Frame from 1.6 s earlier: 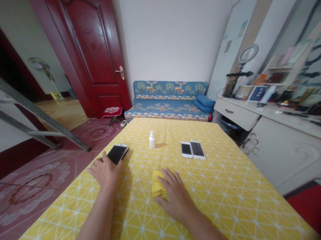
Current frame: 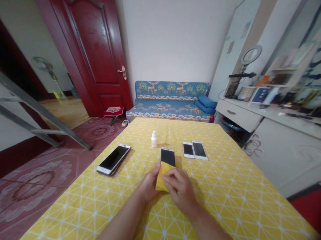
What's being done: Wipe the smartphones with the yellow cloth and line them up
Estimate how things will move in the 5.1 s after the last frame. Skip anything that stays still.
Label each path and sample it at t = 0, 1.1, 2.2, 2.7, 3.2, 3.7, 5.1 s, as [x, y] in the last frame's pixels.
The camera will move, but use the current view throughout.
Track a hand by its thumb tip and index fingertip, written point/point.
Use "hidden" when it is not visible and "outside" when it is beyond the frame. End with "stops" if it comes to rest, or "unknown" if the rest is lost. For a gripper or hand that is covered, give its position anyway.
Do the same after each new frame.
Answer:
yellow cloth: [164, 177] [183, 160] [171, 170] [174, 172] [187, 170] [186, 169] hidden
large white smartphone: [168, 163] [175, 186] [163, 162] [170, 173] [174, 175] [171, 177] [162, 161]
left hand: [162, 162]/[172, 169] [175, 183]/[179, 170] [158, 162]/[164, 160] [167, 170]/[170, 163] [175, 185]/[177, 168] [167, 170]/[181, 178] [164, 164]/[158, 151]
right hand: [168, 182]/[161, 178] [184, 169]/[181, 159] [174, 182]/[169, 179] [176, 177]/[174, 178] [190, 170]/[189, 166] [188, 167]/[187, 166] [162, 186]/[166, 167]

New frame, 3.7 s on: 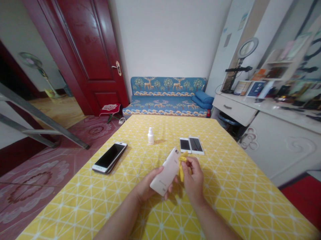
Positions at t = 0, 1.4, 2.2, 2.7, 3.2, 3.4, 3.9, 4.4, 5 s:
yellow cloth: [183, 164] hidden [166, 188] [166, 188] [156, 186] [156, 186] [156, 180] [177, 166] [160, 169]
large white smartphone: [167, 173] [157, 156] [208, 145] stops
pink-backed smartphone: [110, 156] [110, 156] [110, 156] [110, 156] [113, 152] [114, 152] [116, 149] [157, 161] [161, 159]
left hand: [164, 166]/[178, 173] [160, 160]/[154, 147] [168, 169]/[171, 165] [166, 167]/[169, 162] [119, 154]/[110, 148] [117, 157]/[108, 151] [122, 154]/[106, 147] [159, 160]/[159, 159] [157, 160]/[165, 162]
right hand: [184, 162]/[184, 161] [158, 181]/[163, 163] [219, 149]/[218, 147] [191, 153]/[191, 150] [154, 203]/[151, 190] [156, 199]/[151, 189] [160, 185]/[157, 186] [180, 163]/[181, 169] [166, 178]/[159, 170]

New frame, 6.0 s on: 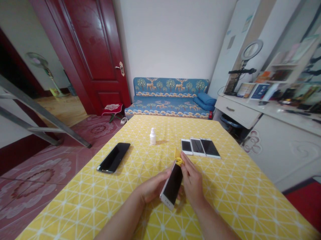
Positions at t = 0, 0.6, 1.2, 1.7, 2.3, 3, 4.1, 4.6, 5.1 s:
yellow cloth: [178, 158] [159, 173] [164, 170] [181, 166] [187, 163] [152, 183] [169, 187] stops
pink-backed smartphone: [172, 185] [164, 161] [163, 158] [167, 177] [170, 178] [159, 167] [190, 167] [190, 171] [186, 161]
left hand: [172, 170]/[182, 171] [163, 161]/[171, 166] [160, 163]/[162, 155] [171, 168]/[175, 161] [169, 168]/[183, 176] [154, 157]/[168, 164] [168, 166]/[168, 158] [170, 167]/[170, 163] [170, 168]/[171, 164]
right hand: [182, 166]/[180, 154] [168, 184]/[160, 174] [175, 179]/[166, 172] [182, 168]/[179, 162] [190, 162]/[186, 160] [163, 187]/[152, 185] [193, 170]/[190, 166] [189, 175]/[194, 163] [175, 168]/[178, 154]

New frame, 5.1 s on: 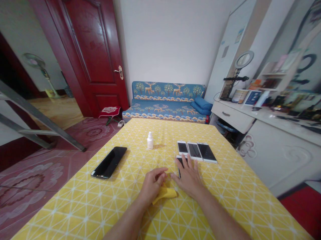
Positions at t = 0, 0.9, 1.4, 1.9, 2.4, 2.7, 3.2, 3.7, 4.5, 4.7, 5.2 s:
small white smartphone: [183, 148] [183, 148] [182, 145] [181, 141] stops
medium white smartphone: [194, 151] [192, 146] [192, 144] [192, 144] [192, 144] [192, 144] [191, 141] [192, 138] stops
large white smartphone: [207, 153] [207, 153] [207, 153] [207, 153] [204, 149] [201, 144] [205, 142] stops
pink-backed smartphone: [183, 167] [185, 165] [185, 165] [185, 165] [185, 165] [185, 165] [185, 165] [187, 160] stops
black smartphone: [109, 162] [109, 162] [109, 162] [109, 162] [109, 162] [109, 162] [109, 162] [109, 162] [113, 158] [114, 157] [109, 162]
left hand: [167, 173]/[168, 169] [167, 174]/[169, 171] [167, 174]/[169, 170] [167, 174]/[168, 170] [167, 174]/[169, 171] [167, 174]/[168, 170] [167, 175]/[168, 171] [167, 175]/[168, 170] [119, 162]/[110, 154] [120, 159]/[112, 152] [135, 158]/[132, 150]
right hand: [172, 173]/[175, 158] [183, 159]/[193, 153] [172, 165]/[181, 152] [172, 161]/[179, 150] [195, 158]/[205, 153] [194, 153]/[199, 147] [188, 155]/[189, 148] [178, 170]/[178, 157] [171, 180]/[169, 168] [198, 157]/[198, 152] [176, 148]/[178, 143]

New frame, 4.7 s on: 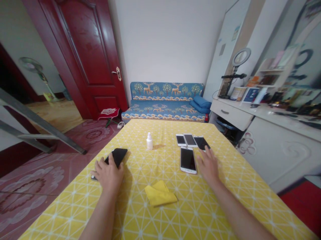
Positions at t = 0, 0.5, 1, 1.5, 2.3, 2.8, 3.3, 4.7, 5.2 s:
yellow cloth: [160, 193] [160, 193] [160, 193] [160, 193] [154, 194] [156, 193] [187, 171] [175, 160] [159, 177]
small white smartphone: [181, 140] [180, 139] [183, 138] [190, 140] stops
pink-backed smartphone: [188, 160] [188, 160] [188, 160] [188, 155] [196, 159] stops
black smartphone: [113, 160] [109, 164] [109, 164] [111, 162] [115, 160] [122, 153] [163, 174] [174, 190] [169, 180]
left hand: [120, 161]/[111, 154] [134, 159]/[132, 151] [133, 159]/[131, 152] [126, 160]/[121, 152] [120, 165]/[108, 158] [130, 160]/[113, 150] [160, 169]/[165, 168] [171, 183]/[175, 171] [168, 176]/[169, 165]
right hand: [197, 156]/[198, 151] [176, 148]/[178, 143] [175, 144]/[179, 139] [172, 160]/[174, 150] [162, 192]/[161, 169] [161, 200]/[158, 197] [188, 167]/[186, 169] [179, 172]/[175, 161] [174, 187]/[164, 178]

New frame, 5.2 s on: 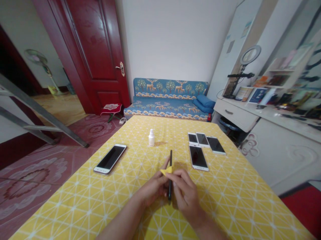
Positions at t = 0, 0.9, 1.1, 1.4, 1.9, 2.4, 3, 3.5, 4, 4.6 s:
yellow cloth: [167, 171] [169, 168] [179, 159] [184, 160] [172, 179] [160, 180] [183, 169] [161, 179] [182, 163] [186, 161]
black smartphone: [171, 177] [170, 185] [172, 191] [172, 187] [162, 170] [157, 165] [160, 163] [171, 168] [168, 183] [168, 178]
left hand: [170, 173]/[171, 162] [167, 170]/[178, 175] [177, 181]/[184, 178] [172, 175]/[177, 174] [158, 164]/[159, 167] [155, 163]/[157, 165] [159, 161]/[161, 160] [162, 162]/[172, 165] [173, 183]/[180, 177] [164, 168]/[174, 172]
right hand: [175, 184]/[166, 174] [171, 178]/[164, 170] [183, 171]/[176, 160] [192, 166]/[184, 160] [175, 176]/[169, 172] [165, 186]/[158, 181] [184, 171]/[186, 164] [167, 191]/[158, 182] [187, 173]/[182, 160] [188, 167]/[184, 157]

